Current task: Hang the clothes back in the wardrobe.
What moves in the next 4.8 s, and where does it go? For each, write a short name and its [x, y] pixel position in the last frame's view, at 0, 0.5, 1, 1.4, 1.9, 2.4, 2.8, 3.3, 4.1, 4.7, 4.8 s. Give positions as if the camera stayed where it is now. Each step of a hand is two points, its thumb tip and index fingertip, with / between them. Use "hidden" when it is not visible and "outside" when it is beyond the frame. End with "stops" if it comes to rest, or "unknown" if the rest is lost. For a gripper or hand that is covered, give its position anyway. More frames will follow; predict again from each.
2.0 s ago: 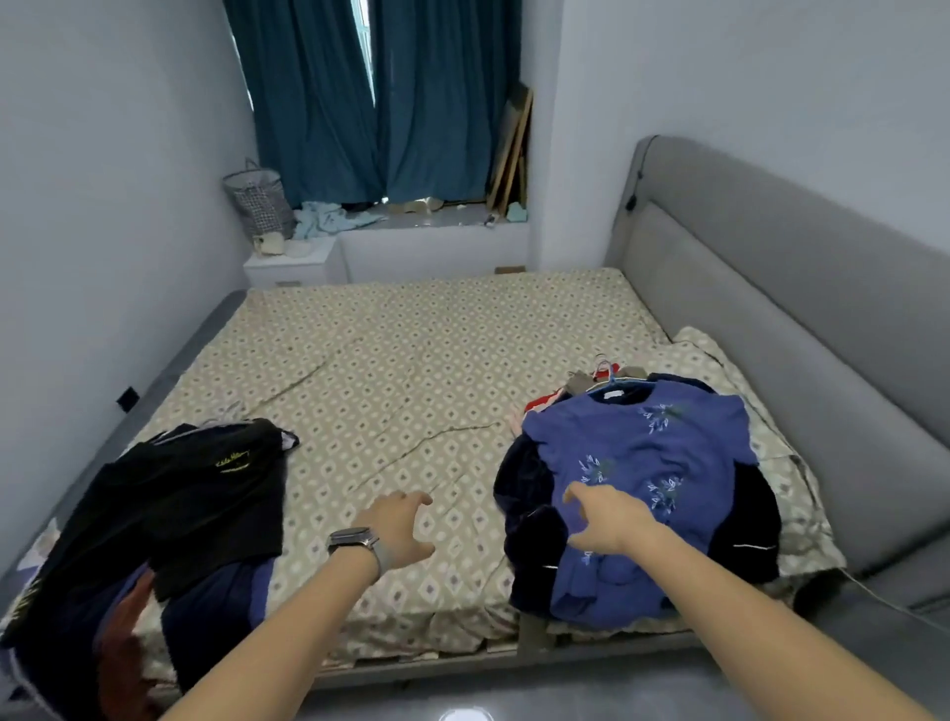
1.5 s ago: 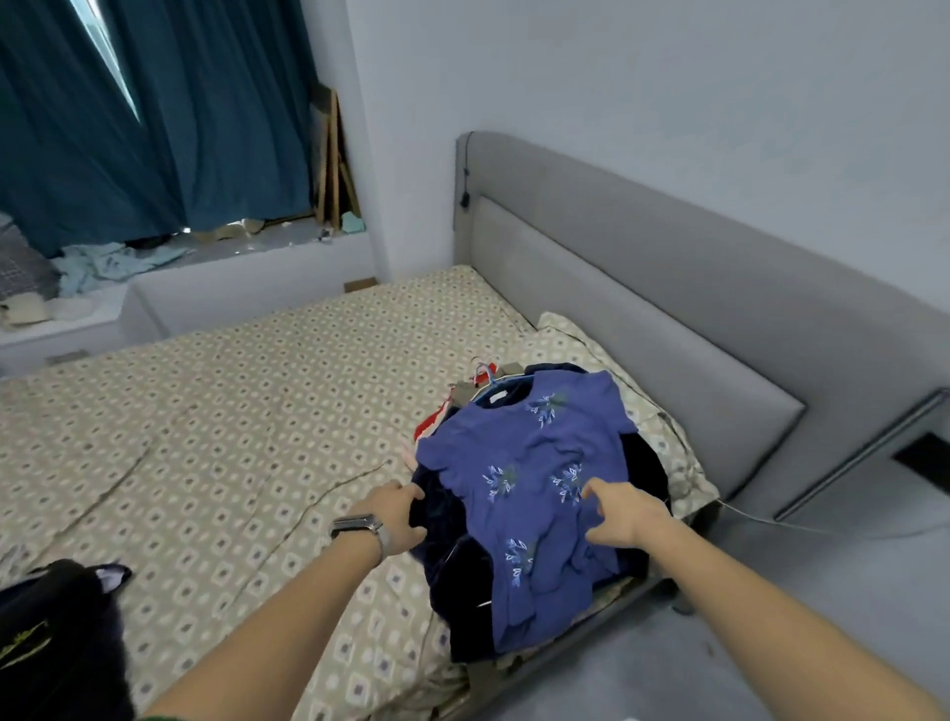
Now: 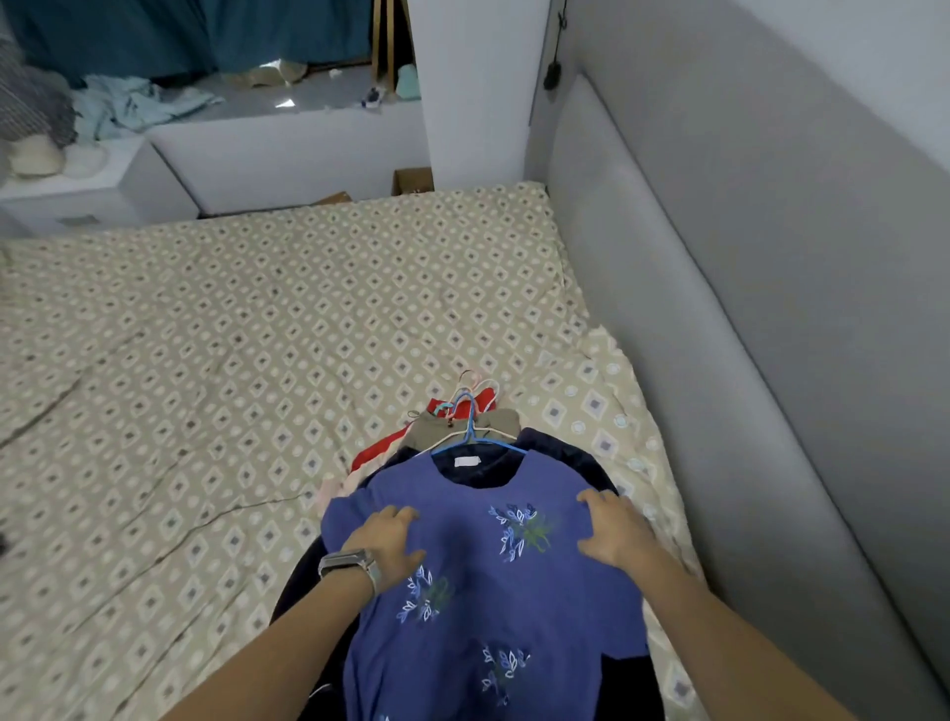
blue floral top on blue hanger: [482, 595] [482, 595] [475, 609] [458, 644] outside outside outside outside hidden hidden hidden
left hand: [425, 550]/[417, 511] [414, 549]/[402, 521] [383, 547]/[368, 534] [305, 579]/[292, 546] outside unknown
right hand: [581, 539]/[580, 495] [527, 483]/[544, 450] [496, 484]/[533, 506] [466, 528]/[532, 547] outside outside unknown

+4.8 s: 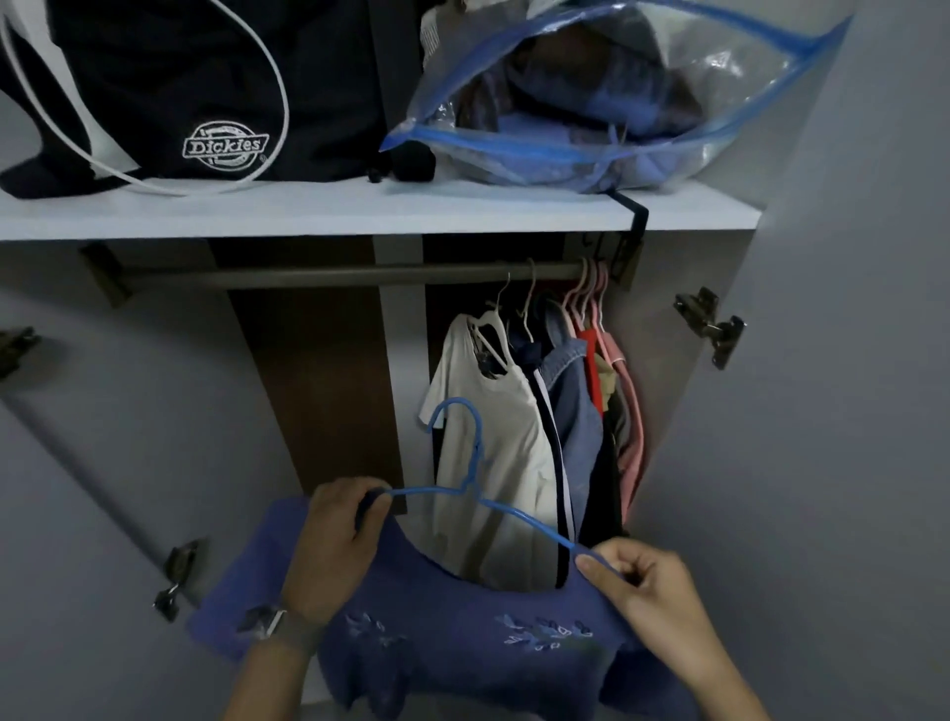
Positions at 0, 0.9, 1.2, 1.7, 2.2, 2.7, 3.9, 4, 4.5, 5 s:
blue floral top on blue hanger: [453, 639] [486, 464] [492, 474] [490, 484] [481, 478] [481, 478] hidden hidden hidden hidden
left hand: [387, 498]/[395, 494] [356, 400]/[364, 388] [351, 393]/[359, 380] [369, 395]/[377, 384] [505, 487]/[518, 484] outside unknown
right hand: [580, 565]/[595, 591] [502, 353]/[492, 372] [496, 380]/[478, 387] [488, 409]/[493, 422] [574, 594]/[588, 589] outside unknown

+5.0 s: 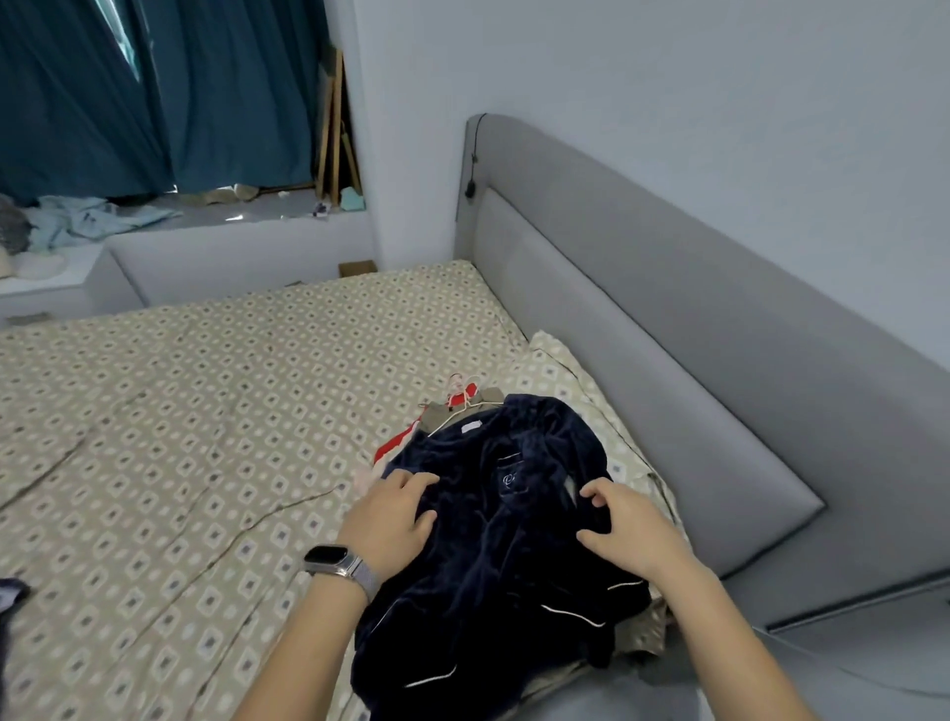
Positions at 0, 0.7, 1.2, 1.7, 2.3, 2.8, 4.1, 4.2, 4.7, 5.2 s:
navy velvet top on peach hanger: [497, 543] [497, 543] [497, 543] [497, 543] [497, 543] [501, 524] [378, 682] outside outside hidden
left hand: [437, 499]/[439, 461] [471, 444]/[475, 416] [465, 420]/[468, 398] [478, 411]/[474, 396] [460, 420]/[452, 410] [444, 440]/[433, 430] outside outside unknown
right hand: [576, 529]/[579, 489] [592, 478]/[595, 446] [576, 445]/[576, 422] [568, 420]/[564, 403] [520, 402]/[518, 384] [502, 402]/[520, 407] [348, 570]/[401, 490] [298, 679]/[347, 568] unknown

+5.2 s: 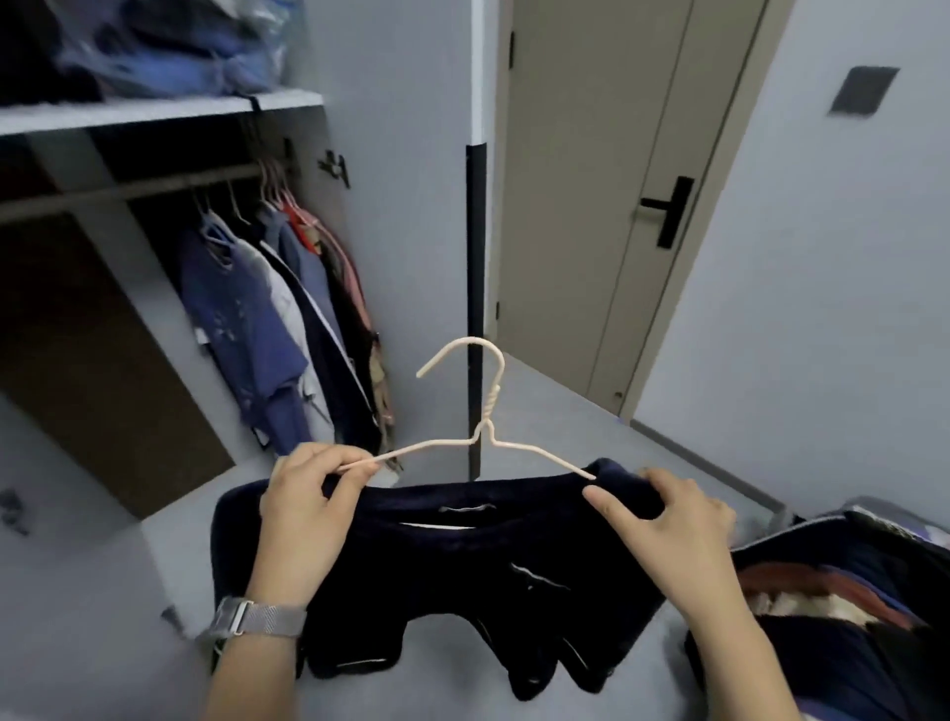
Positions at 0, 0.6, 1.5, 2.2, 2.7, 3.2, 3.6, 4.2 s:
navy velvet top on peach hanger: [460, 565] [373, 547] [258, 415] [251, 350] [234, 308] [226, 297] [219, 298] [208, 297]
left hand: [371, 466]/[382, 464] [263, 442]/[269, 452] [148, 360]/[152, 356] [149, 295]/[160, 291] [147, 273]/[154, 268] [137, 280]/[146, 287] [124, 292]/[131, 290] [139, 289]/[149, 289]
right hand: [590, 480]/[620, 498] [442, 427]/[466, 424] [287, 324]/[312, 330] [260, 258]/[266, 265] [249, 252]/[251, 250] [218, 229]/[220, 230] [225, 249]/[216, 239] [227, 260]/[223, 245]

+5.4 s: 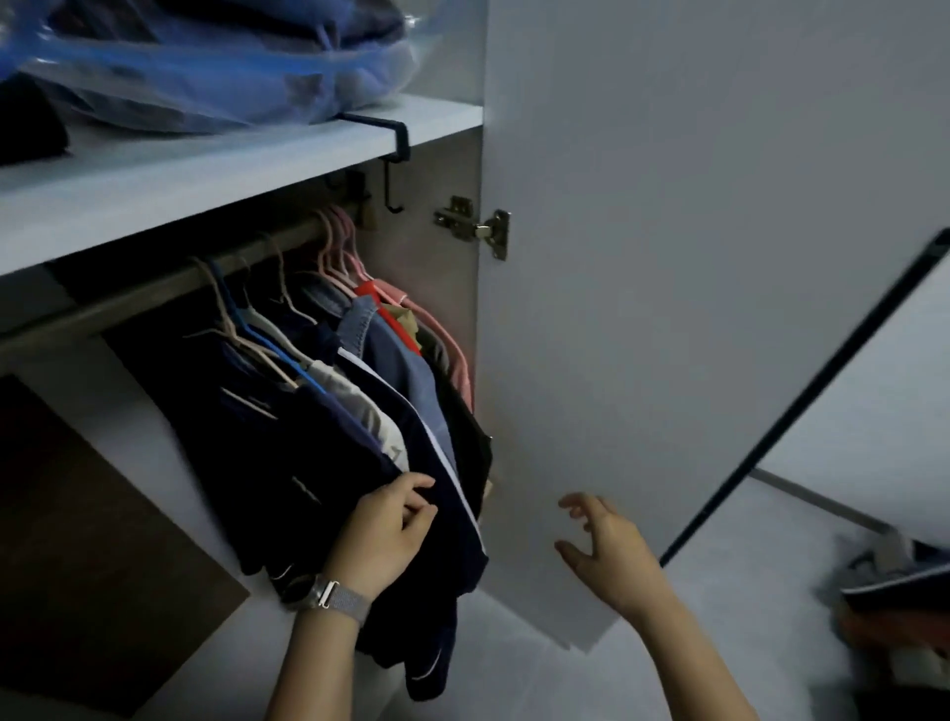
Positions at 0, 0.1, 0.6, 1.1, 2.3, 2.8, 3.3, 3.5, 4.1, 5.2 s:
left hand: [432, 505]/[436, 481] [480, 520]/[485, 492] [841, 713]/[855, 630] outside unknown
right hand: [553, 540]/[557, 498] [608, 570]/[614, 526] outside outside unknown

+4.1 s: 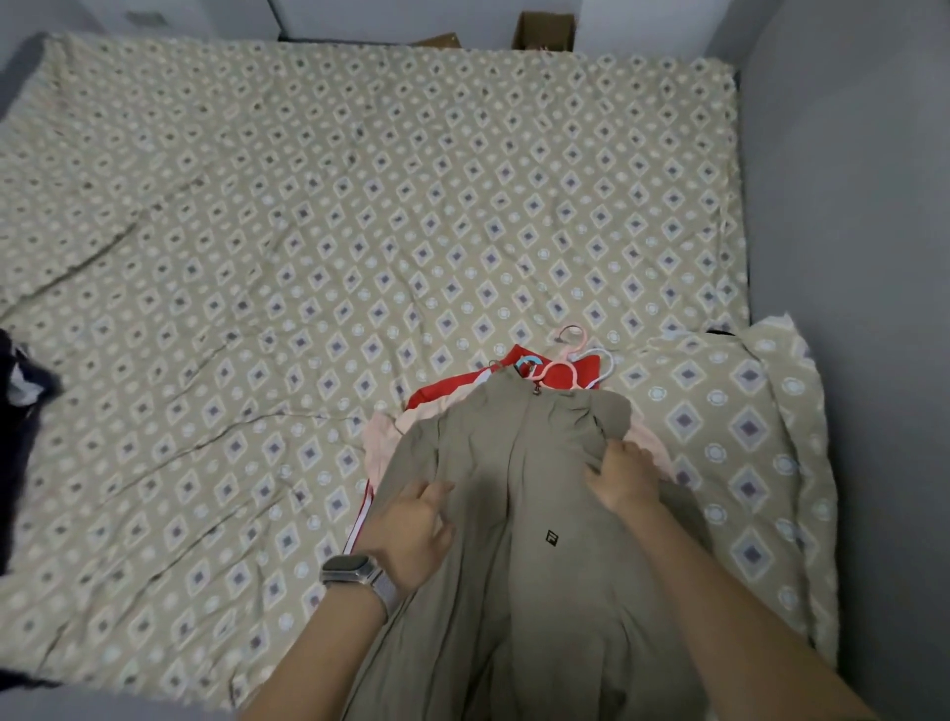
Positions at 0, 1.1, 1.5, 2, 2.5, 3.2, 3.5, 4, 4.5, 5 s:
olive zip jacket on white hanger: [527, 565] [453, 688] outside outside outside outside outside outside hidden hidden
left hand: [453, 511]/[455, 468] outside/[165, 638] outside unknown
right hand: [585, 463]/[607, 455] [457, 709]/outside outside unknown

